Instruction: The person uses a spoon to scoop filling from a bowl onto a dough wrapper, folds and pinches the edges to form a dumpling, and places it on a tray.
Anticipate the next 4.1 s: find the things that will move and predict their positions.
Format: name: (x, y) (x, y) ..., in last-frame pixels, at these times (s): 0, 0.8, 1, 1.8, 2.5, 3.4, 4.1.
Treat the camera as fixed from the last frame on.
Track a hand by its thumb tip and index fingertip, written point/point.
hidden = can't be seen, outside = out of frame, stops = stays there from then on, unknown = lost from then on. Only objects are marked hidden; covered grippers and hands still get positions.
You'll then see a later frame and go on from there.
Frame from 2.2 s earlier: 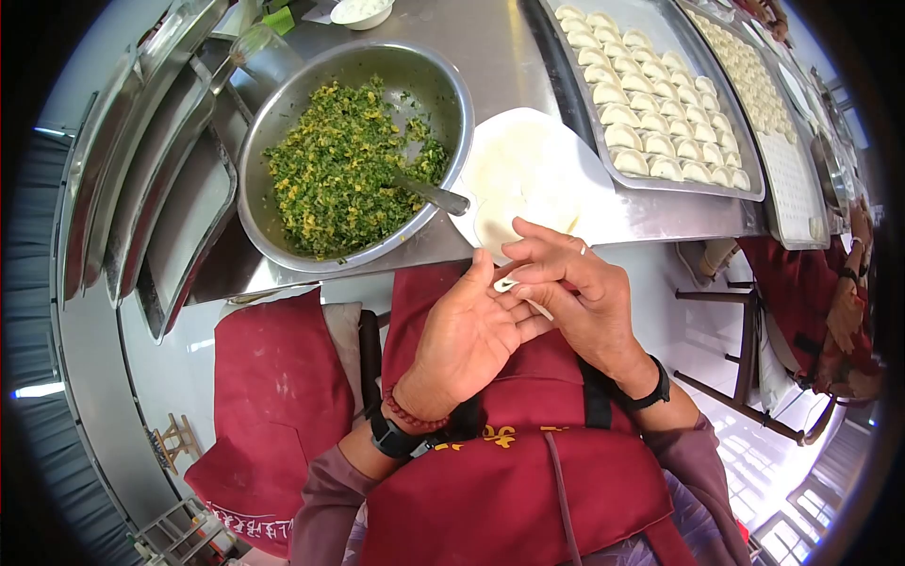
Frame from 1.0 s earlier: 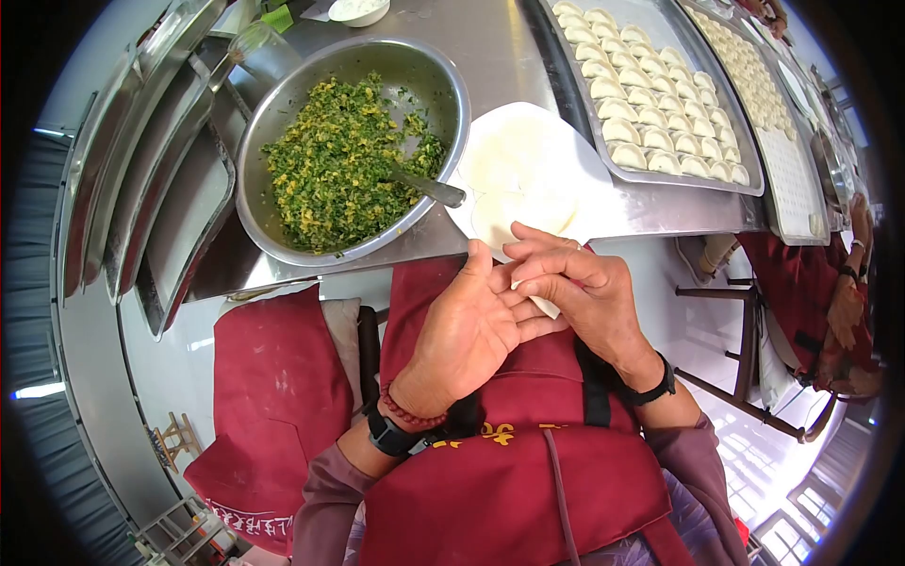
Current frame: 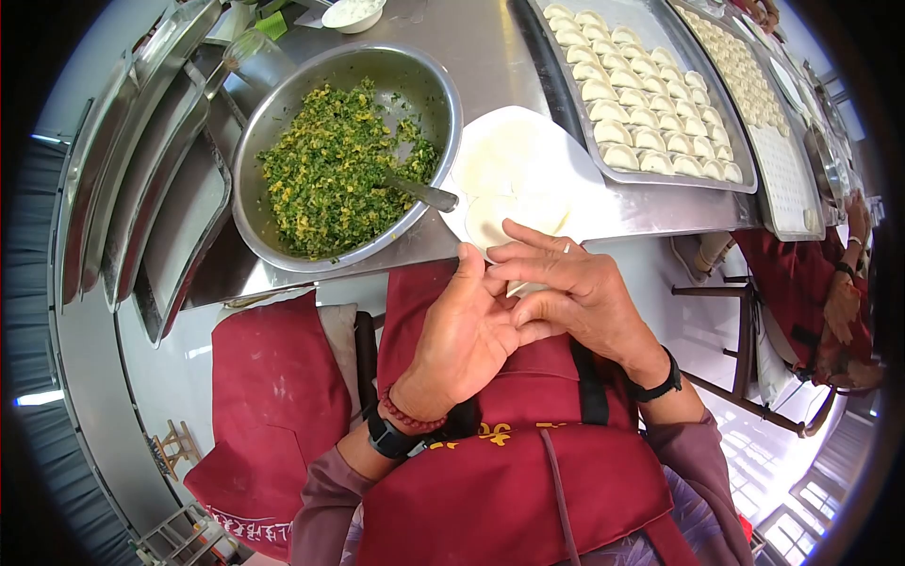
left hand: (461, 242)/(539, 249) (450, 243)/(537, 245) (442, 246)/(522, 237) (499, 274)/(534, 261) (488, 262)/(526, 245) (469, 249)/(536, 251) (473, 237)/(549, 253)
right hand: (514, 305)/(503, 287) (519, 293)/(506, 275) (517, 285)/(507, 264) (524, 306)/(511, 278) (532, 302)/(527, 235) (520, 316)/(520, 298) (545, 294)/(538, 281)

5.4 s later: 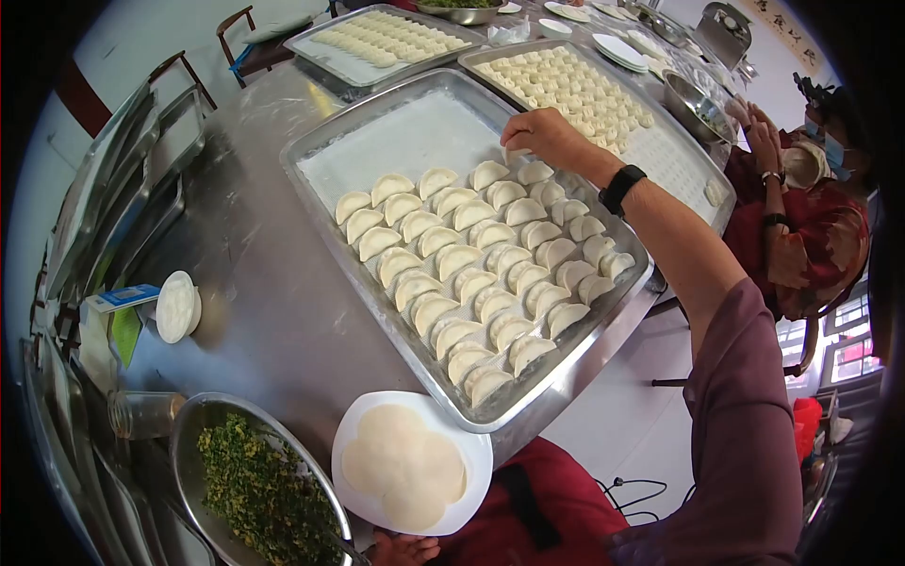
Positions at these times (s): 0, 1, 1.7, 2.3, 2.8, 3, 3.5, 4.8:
crescent dumpling: (519, 153) (525, 155) (515, 172) stops
round dough wrapper (dumpling): (392, 436) (392, 436) (392, 436) (392, 436) (367, 448) (374, 476) (405, 540) outside
left hand: (372, 542)/(403, 539) (364, 528)/(402, 530) (385, 553)/(421, 544) unknown
right hand: (512, 147)/(507, 143) (540, 150)/(518, 144) (428, 481)/(407, 474) (368, 459)/(359, 437) (351, 458)/(355, 452) (359, 483)/(359, 475) (427, 564)/outside outside/(325, 563)

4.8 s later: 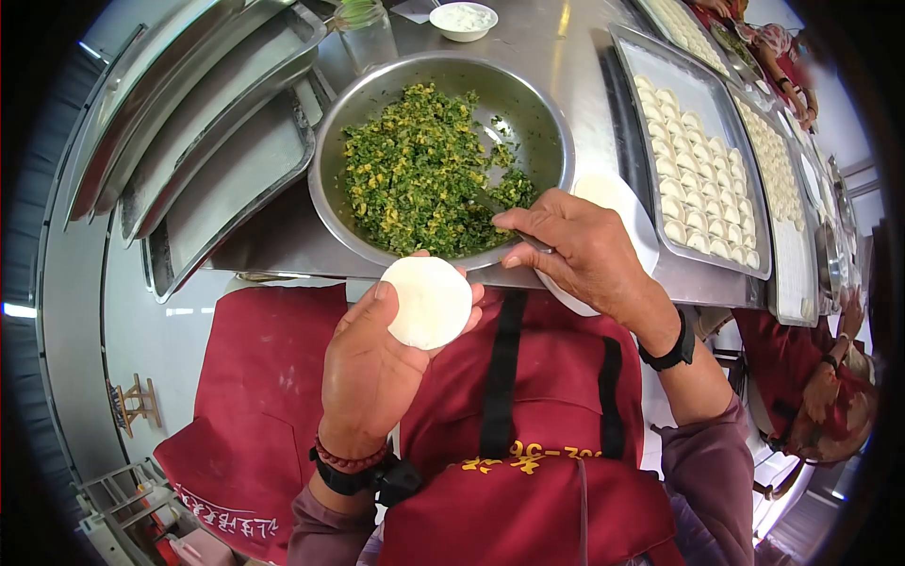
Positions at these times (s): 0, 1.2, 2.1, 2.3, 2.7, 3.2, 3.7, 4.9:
round dough wrapper (dumpling): (426, 301) (383, 293) (397, 259) (398, 262) (384, 297) (387, 295) (404, 271) (402, 257)
metal filling spoon: (518, 231) (500, 183) (442, 290) (449, 292) (545, 177) (538, 198) (526, 204) (468, 283)
left hand: (386, 283)/(429, 260) (321, 277)/(379, 253) (324, 229)/(376, 195) (331, 235)/(393, 211) (314, 278)/(378, 251) (307, 275)/(381, 251) (322, 251)/(398, 225) (313, 231)/(401, 209)
right hand: (515, 260)/(509, 224) (549, 148)/(519, 166) (493, 389)/(482, 336) (503, 394)/(494, 336) (596, 174)/(578, 171) (589, 172)/(560, 187) (624, 177)/(578, 189) (532, 387)/(522, 336)

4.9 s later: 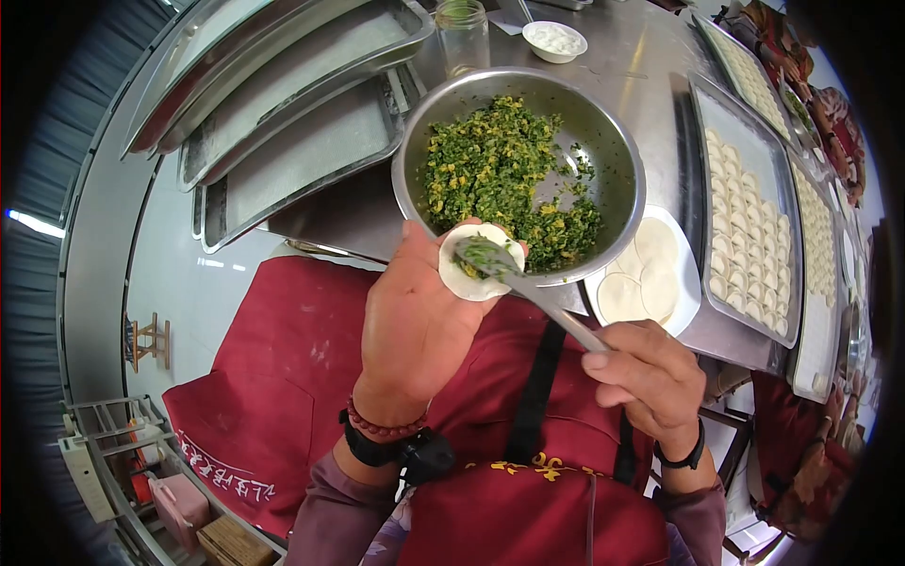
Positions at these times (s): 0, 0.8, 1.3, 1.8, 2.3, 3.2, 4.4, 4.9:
round dough wrapper (dumpling): (479, 262) (492, 319) (550, 348) (562, 353) (586, 344) (618, 355) (624, 337) (658, 334)
metal filling spoon: (542, 300) (554, 265) (569, 252) (608, 262) (599, 263) stops
left hand: (404, 220)/(488, 217) (414, 273)/(500, 279) (502, 289)/(565, 314) (526, 298)/(578, 326) (550, 284)/(602, 315) (621, 329)/(639, 329) (626, 344)/(628, 308) (664, 345)/(667, 298)
right hand: (580, 405)/(586, 358) (605, 275)/(593, 261) (598, 287)/(602, 265) (633, 310)/(636, 286) (634, 325)/(648, 294) (622, 367)/(628, 356) (642, 349)/(629, 324) (678, 339)/(675, 332)

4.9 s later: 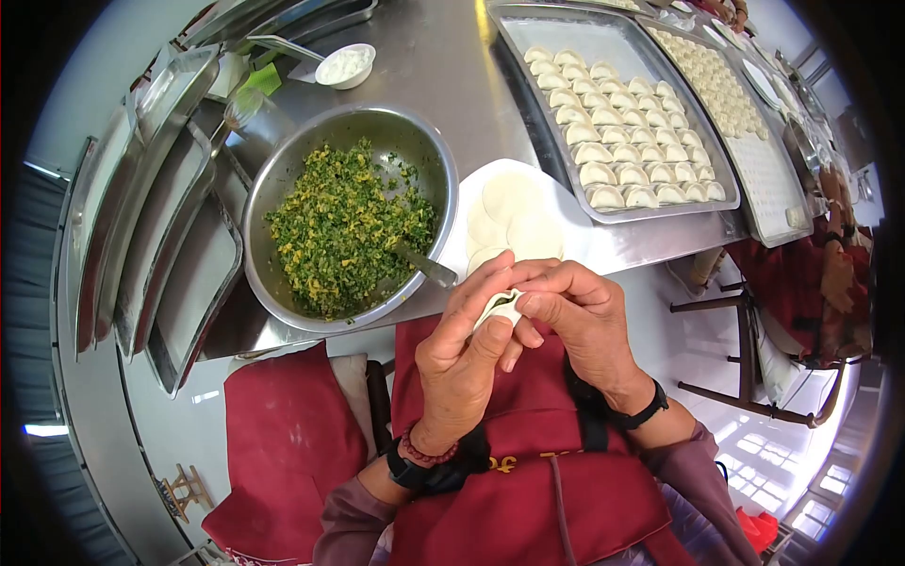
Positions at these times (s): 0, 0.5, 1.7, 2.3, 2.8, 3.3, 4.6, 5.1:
round dough wrapper (dumpling): (499, 307) (516, 318) (518, 342) (512, 331) (505, 350) (499, 332) (506, 335) (507, 347)
left hand: (503, 318)/(501, 262) (536, 329)/(529, 275) (535, 352)/(531, 291) (446, 305)/(523, 298) (466, 310)/(529, 303) (461, 304)/(512, 296) (479, 313)/(522, 304) (470, 304)/(524, 303)
right hand: (528, 299)/(521, 294) (537, 308)/(537, 295) (530, 344)/(522, 329) (525, 333)/(525, 322) (519, 345)/(518, 336) (508, 337)/(509, 324) (515, 339)/(509, 333) (517, 342)/(509, 331)

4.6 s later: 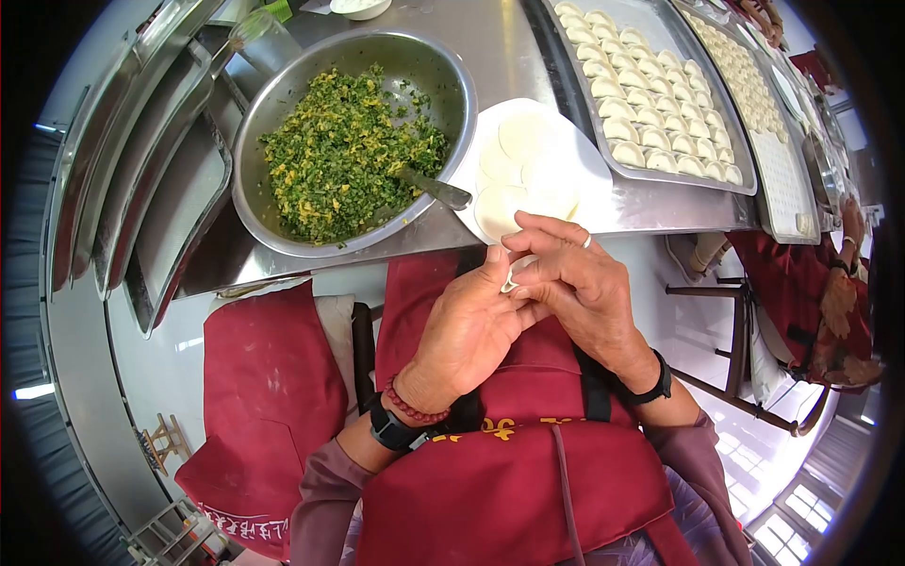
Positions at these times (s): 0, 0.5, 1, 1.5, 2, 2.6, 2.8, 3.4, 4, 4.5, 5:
round dough wrapper (dumpling): (518, 276) (518, 289) (528, 284) (547, 283) (544, 283) (543, 281) (544, 282) (542, 282) (543, 284) (546, 284) (553, 276)
left hand: (491, 247)/(538, 244) (482, 235)/(541, 241) (474, 235)/(549, 242) (476, 233)/(559, 254) (476, 238)/(549, 255) (475, 236)/(548, 252) (476, 236)/(549, 253) (475, 237)/(547, 252) (476, 238)/(548, 255) (478, 238)/(551, 253) (485, 228)/(559, 247)
right hand: (525, 282)/(522, 274) (528, 286)/(521, 271) (530, 295)/(517, 276) (595, 277)/(579, 265) unknown

